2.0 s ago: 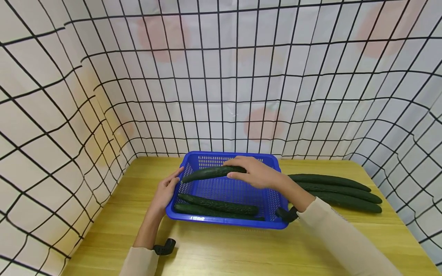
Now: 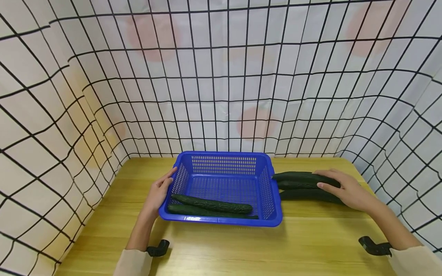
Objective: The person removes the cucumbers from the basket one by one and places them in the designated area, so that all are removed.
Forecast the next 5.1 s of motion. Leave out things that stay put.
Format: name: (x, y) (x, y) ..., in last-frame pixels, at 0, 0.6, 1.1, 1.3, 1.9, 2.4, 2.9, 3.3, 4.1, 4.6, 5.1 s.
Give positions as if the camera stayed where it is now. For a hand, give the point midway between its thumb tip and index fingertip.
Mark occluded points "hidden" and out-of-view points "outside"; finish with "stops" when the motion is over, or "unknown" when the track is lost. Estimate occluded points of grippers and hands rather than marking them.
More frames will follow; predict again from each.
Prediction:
dark green cucumber: (311, 178) (323, 196) (327, 204) (328, 204) (332, 212) stops
right hand: (318, 179) (322, 197) (316, 203) (316, 204) (314, 197) (296, 184) (271, 180) (249, 182) (230, 194) (227, 204) (230, 208)

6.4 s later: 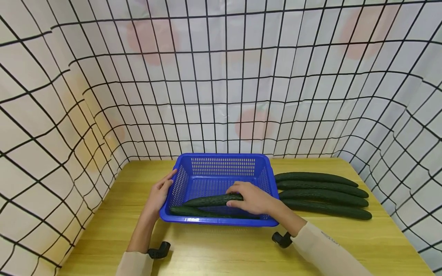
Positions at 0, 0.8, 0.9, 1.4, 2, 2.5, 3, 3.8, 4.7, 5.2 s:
dark green cucumber: (220, 200) (232, 187) (236, 186) (252, 186) (273, 189) (300, 191) (324, 195) (324, 216) stops
right hand: (229, 199) (245, 186) (248, 186) (265, 186) (286, 189) (312, 192) (336, 198) (329, 215) (326, 214) (324, 210)

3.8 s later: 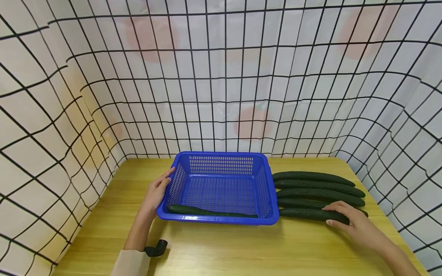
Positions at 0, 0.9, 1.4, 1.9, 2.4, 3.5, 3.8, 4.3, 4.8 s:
right hand: (326, 214) (323, 213) (321, 209) (311, 196) (288, 181) (223, 193) (214, 200) (215, 211) (218, 215)

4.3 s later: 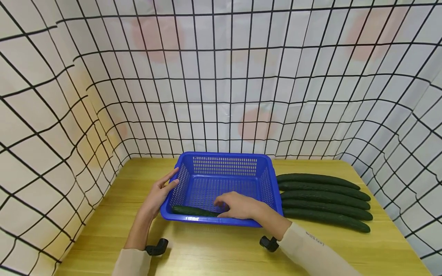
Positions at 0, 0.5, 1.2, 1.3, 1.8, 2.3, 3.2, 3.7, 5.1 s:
dark green cucumber with thin end: (213, 214) (218, 214) (223, 209) (225, 209) (228, 202) (232, 188) (280, 189) (311, 197) (334, 227)
right hand: (218, 212) (221, 216) (222, 210) (221, 210) (221, 203) (228, 189) (274, 187) (304, 193) (322, 224)

